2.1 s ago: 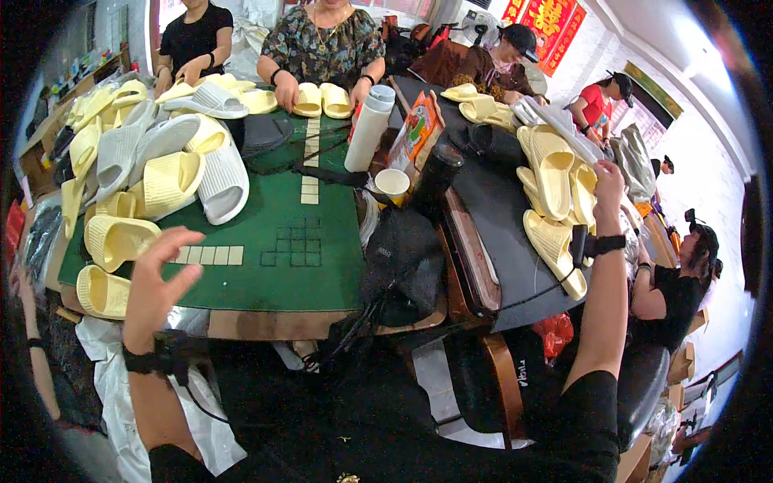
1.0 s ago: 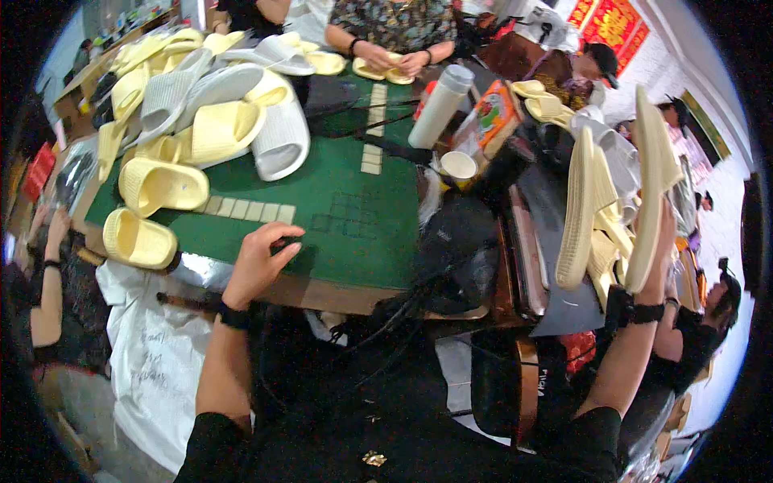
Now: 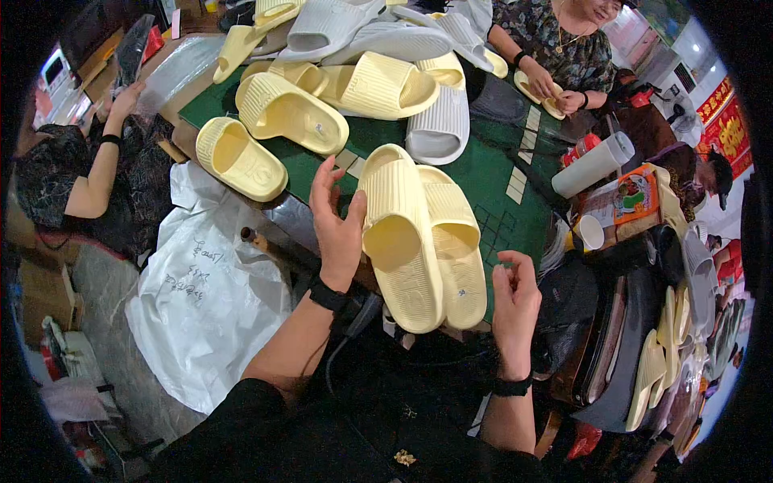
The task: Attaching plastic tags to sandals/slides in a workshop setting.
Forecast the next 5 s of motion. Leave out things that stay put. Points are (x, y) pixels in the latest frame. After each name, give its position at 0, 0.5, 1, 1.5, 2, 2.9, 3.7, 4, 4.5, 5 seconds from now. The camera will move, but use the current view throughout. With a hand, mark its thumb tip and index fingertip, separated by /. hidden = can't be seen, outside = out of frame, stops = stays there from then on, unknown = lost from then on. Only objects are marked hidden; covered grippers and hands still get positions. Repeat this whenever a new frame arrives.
yellow ribbed slide: (400, 237) (393, 248) (431, 264) (427, 243) stops
yellow ribbed slide: (455, 245) (456, 249) (482, 233) stops
thin plastic loop tag: hidden hidden hidden (507, 340) (481, 312) (455, 290) (444, 313) (444, 306) (441, 252) (466, 236)
left hand: (360, 195)/(336, 162) (404, 230)/(400, 173) (461, 241)/(461, 185) (485, 345)/(492, 340) (449, 344)/(453, 334) (439, 309)/(441, 300) (432, 315)/(441, 301) (430, 308)/(444, 293) (389, 240)/(394, 215) (420, 172)/(399, 179)
right hand: (497, 268)/(501, 258) (484, 282)/(492, 289) (561, 302)/(558, 300) (611, 345)/(598, 346) (521, 289)/(518, 278) (470, 308)/(469, 285) (451, 330)/(451, 317) (454, 323)/(454, 315) (499, 294)/(501, 293) (492, 251)/(495, 255)

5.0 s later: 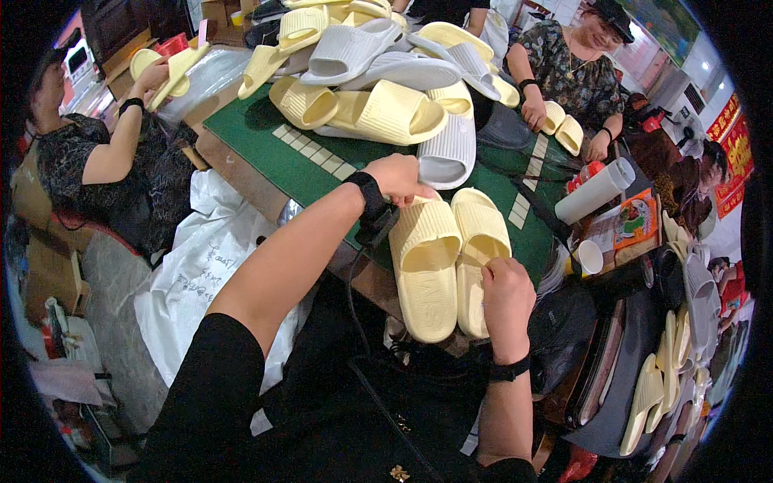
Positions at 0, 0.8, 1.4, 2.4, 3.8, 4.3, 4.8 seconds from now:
thin plastic loop tag: (465, 256) (459, 259) (469, 254) (469, 255) (468, 185) (468, 182) (473, 183)
left hand: (425, 194)/(404, 200) (444, 187)/(446, 183) (474, 184)/(475, 189) (473, 185)/(473, 191) (462, 176)/(460, 186) (466, 174)/(467, 181) (468, 174)/(469, 182)
right hand: (489, 270)/(492, 274) (486, 270)/(486, 276) (485, 268)/(487, 271) (490, 272)/(494, 259) (488, 172)/(484, 178) (486, 182)/(486, 170) (485, 177)/(482, 179)

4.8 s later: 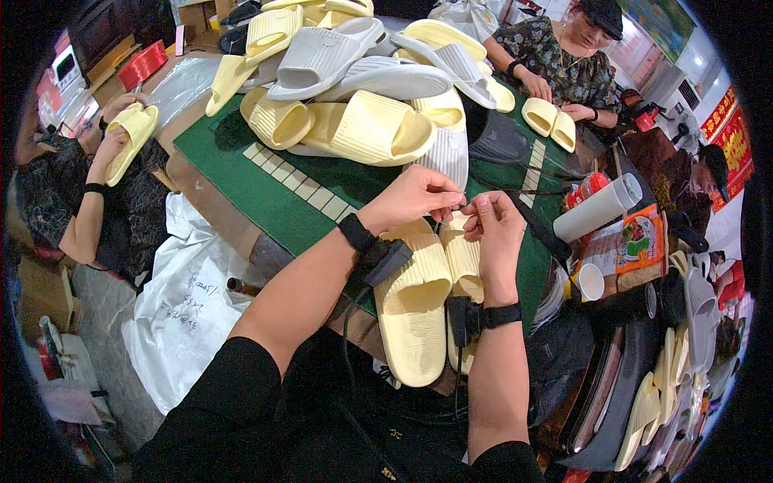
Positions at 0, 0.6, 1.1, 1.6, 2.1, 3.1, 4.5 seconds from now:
left hand: (460, 197)/(461, 204) (461, 198)/(461, 205) (459, 201)/(459, 208) (460, 204)/(458, 212) (457, 203)/(455, 212) (452, 200)/(450, 210) (452, 210)/(445, 219)
right hand: (480, 198)/(476, 201) (482, 194)/(480, 199) (479, 197)/(471, 197) (470, 200)/(465, 199) (467, 200)/(464, 202) (466, 200)/(467, 201) (458, 206)/(459, 207)

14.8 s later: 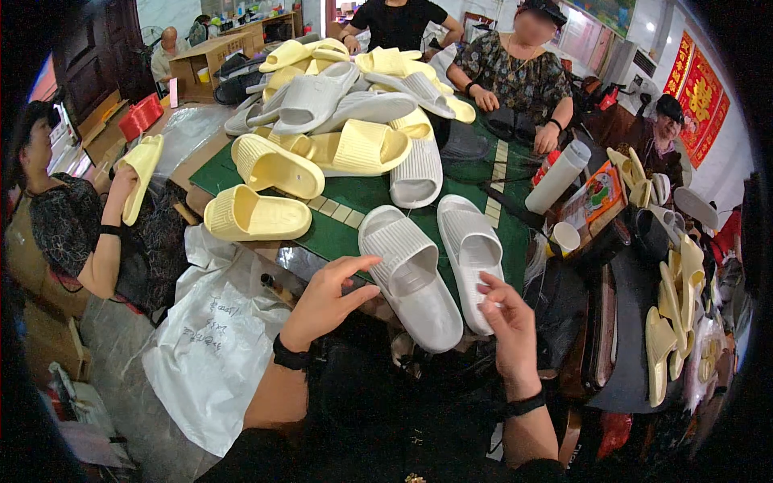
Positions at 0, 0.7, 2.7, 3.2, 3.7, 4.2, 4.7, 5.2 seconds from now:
gray ribbed slide: (408, 275) (424, 261) (419, 273) stops
thin plastic loop tag: hidden hidden (477, 330) (457, 296) (426, 279) (430, 278) (447, 263) (450, 265)
left hand: (377, 292)/(380, 261) (439, 314)/(452, 274) (470, 337)/(468, 333) (453, 305)/(453, 304) (398, 253)/(394, 244) (387, 213)/(377, 214) (400, 215)/(386, 211) (408, 200)/(405, 198)
right hand: (483, 304)/(483, 303) (517, 306)/(513, 309) (515, 293)/(520, 278) (467, 309)/(462, 289) (464, 320)/(462, 312) (459, 313)/(460, 309) (471, 265)/(473, 261) (475, 263)/(475, 260)

